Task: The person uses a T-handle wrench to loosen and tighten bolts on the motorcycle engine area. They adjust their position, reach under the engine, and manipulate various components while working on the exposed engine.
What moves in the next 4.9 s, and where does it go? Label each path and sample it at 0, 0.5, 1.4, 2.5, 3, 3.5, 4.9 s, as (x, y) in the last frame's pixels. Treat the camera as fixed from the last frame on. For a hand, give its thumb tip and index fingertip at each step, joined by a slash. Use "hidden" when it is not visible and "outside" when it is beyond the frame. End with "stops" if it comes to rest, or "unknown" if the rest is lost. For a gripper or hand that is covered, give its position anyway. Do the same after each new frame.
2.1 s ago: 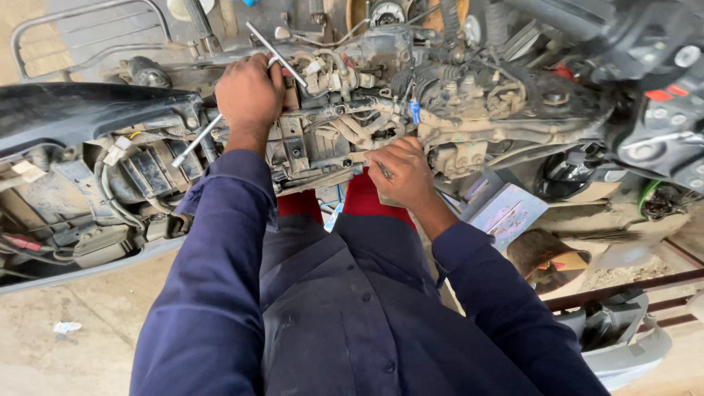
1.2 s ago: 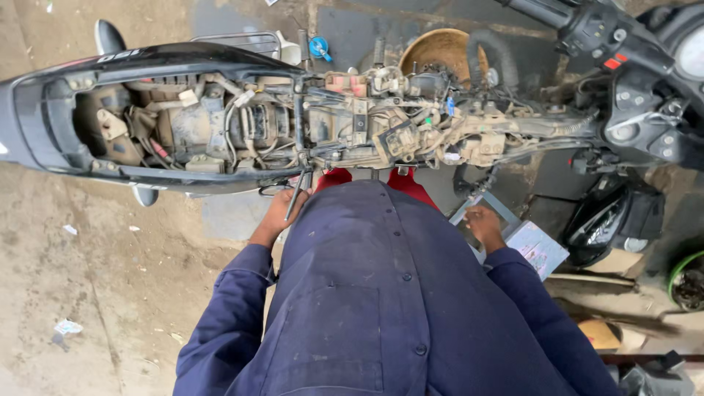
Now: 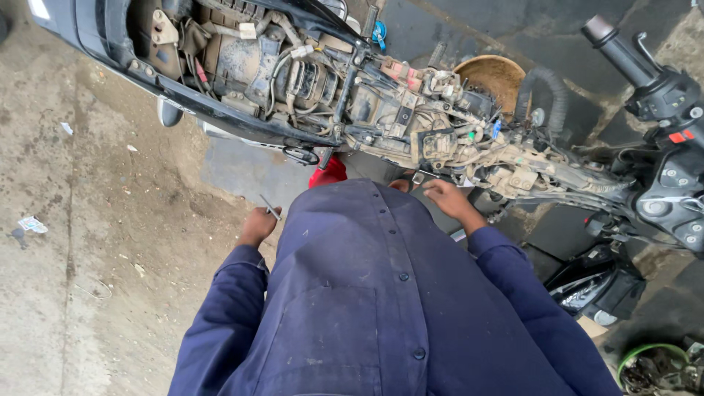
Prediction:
metal T-handle wrench: (266, 211) (192, 200) (232, 161) (290, 288) (350, 220) (366, 201) (384, 188)
left hand: (283, 204)/(276, 212) (206, 195)/(200, 212) (251, 169)/(238, 177) (305, 298)/(307, 295) (376, 221)/(370, 226) (383, 196)/(375, 200) (383, 190)/(383, 187)
right hand: (419, 189)/(417, 183) (314, 168)/(326, 139) (386, 196)/(395, 184) (439, 303)/(441, 299) (391, 217)/(388, 214) (395, 214)/(392, 203) (395, 226)/(393, 219)

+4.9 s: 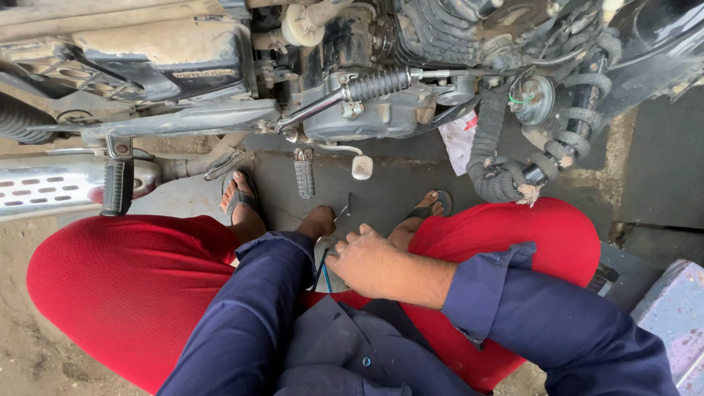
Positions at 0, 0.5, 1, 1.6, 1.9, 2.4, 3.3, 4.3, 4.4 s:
chrome kick-start lever with rubber grip: (343, 95) (343, 95) (278, 212) (272, 215) stops
left hand: (335, 224)/(334, 220) (377, 213)/(387, 195) (213, 261)/(209, 254) (316, 99)/(259, 13) (300, 98)/(260, 22) (319, 113)/(248, 21) (319, 119)/(268, 21) (313, 114)/(269, 15) (308, 116)/(268, 14)
right hand: (352, 277)/(343, 263) (337, 173)/(327, 140) (314, 305)/(321, 286) (308, 216)/(312, 208) (336, 181)/(336, 170) (326, 149)/(331, 138) (333, 128)/(333, 117) (342, 72)/(331, 58) (330, 62)/(315, 44)

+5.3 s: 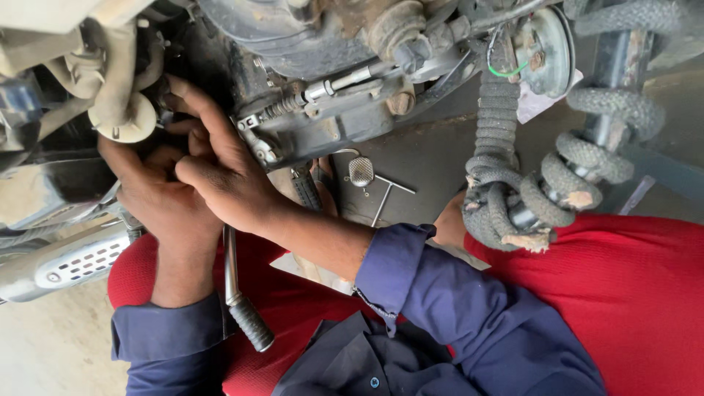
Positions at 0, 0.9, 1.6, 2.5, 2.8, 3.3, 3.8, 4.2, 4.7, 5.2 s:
left hand: (194, 141)/(123, 116) (199, 142)/(121, 115) (206, 143)/(120, 107) (205, 141)/(130, 116) (205, 140)/(132, 114) (211, 138)/(126, 104) (253, 237)/(214, 200) (341, 334)/(351, 328) (349, 331)/(345, 321) (352, 304)/(355, 300)
right hand: (183, 167)/(175, 94) (129, 126)/(134, 67) (165, 131)/(143, 65) (118, 124)/(127, 82) (118, 125)/(121, 82) (148, 120)/(134, 79) (174, 107)/(145, 59) (186, 93)/(160, 39) (179, 87)/(151, 27) (171, 89)/(142, 33)

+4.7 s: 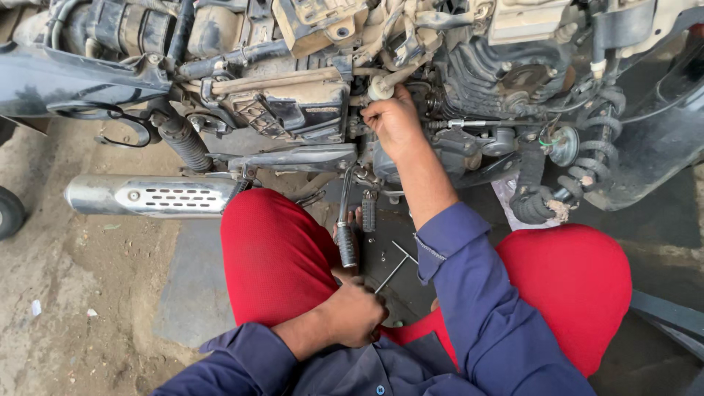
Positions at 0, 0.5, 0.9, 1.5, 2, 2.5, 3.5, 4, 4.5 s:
left hand: (370, 333)/(369, 324) (383, 306)/(385, 305) (374, 303)/(373, 296) (378, 304)/(378, 294) (378, 303)/(377, 294) (379, 303)/(377, 295) (337, 295)/(338, 290) (246, 152)/(239, 159) (266, 149)/(269, 133)
right hand: (366, 105)/(373, 76) (364, 103)/(372, 75) (366, 105)/(373, 72) (364, 103)/(372, 69) (362, 104)/(373, 69) (356, 122)/(363, 88) (320, 157)/(315, 162) (268, 263)/(268, 260) (272, 255)/(267, 248)

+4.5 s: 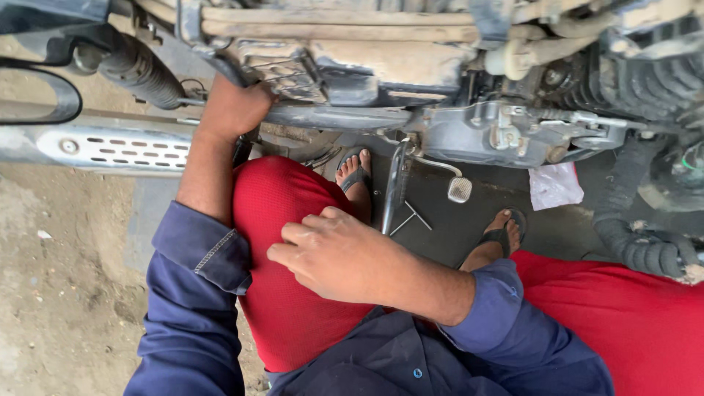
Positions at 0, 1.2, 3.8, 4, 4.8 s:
chrome kick-start lever with rubber grip: (388, 220) (483, 149) (498, 172) stops
left hand: (269, 86)/(274, 59) (305, 88)/(302, 82) unknown
right hand: (299, 269)/(291, 260) (486, 162)/(482, 150) (575, 177)/(569, 154) (607, 169)/(599, 149) outside

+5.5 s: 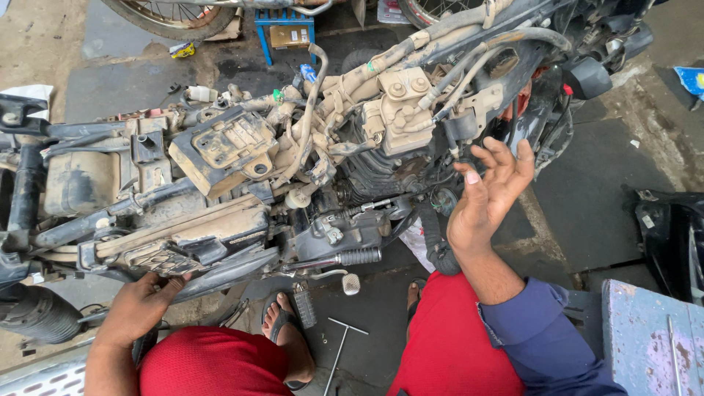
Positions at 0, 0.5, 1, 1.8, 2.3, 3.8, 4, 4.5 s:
chrome kick-start lever with rubber grip: (332, 260) (332, 260) (332, 260) (332, 260) (312, 326) (281, 330) stops
left hand: (182, 279)/(172, 287) (184, 279)/(168, 290) (185, 279)/(171, 291) (185, 279)/(170, 286) (313, 318)/(312, 300) (254, 327)/(261, 311) (204, 308)/(200, 300) (181, 278)/(169, 267)
right hand: (471, 173)/(520, 145) (468, 173)/(515, 144) (469, 171)/(519, 145) (372, 237)/(362, 230) (360, 349)/(352, 330) (359, 216)/(361, 217) (367, 216)/(367, 216) (375, 217)/(371, 215)

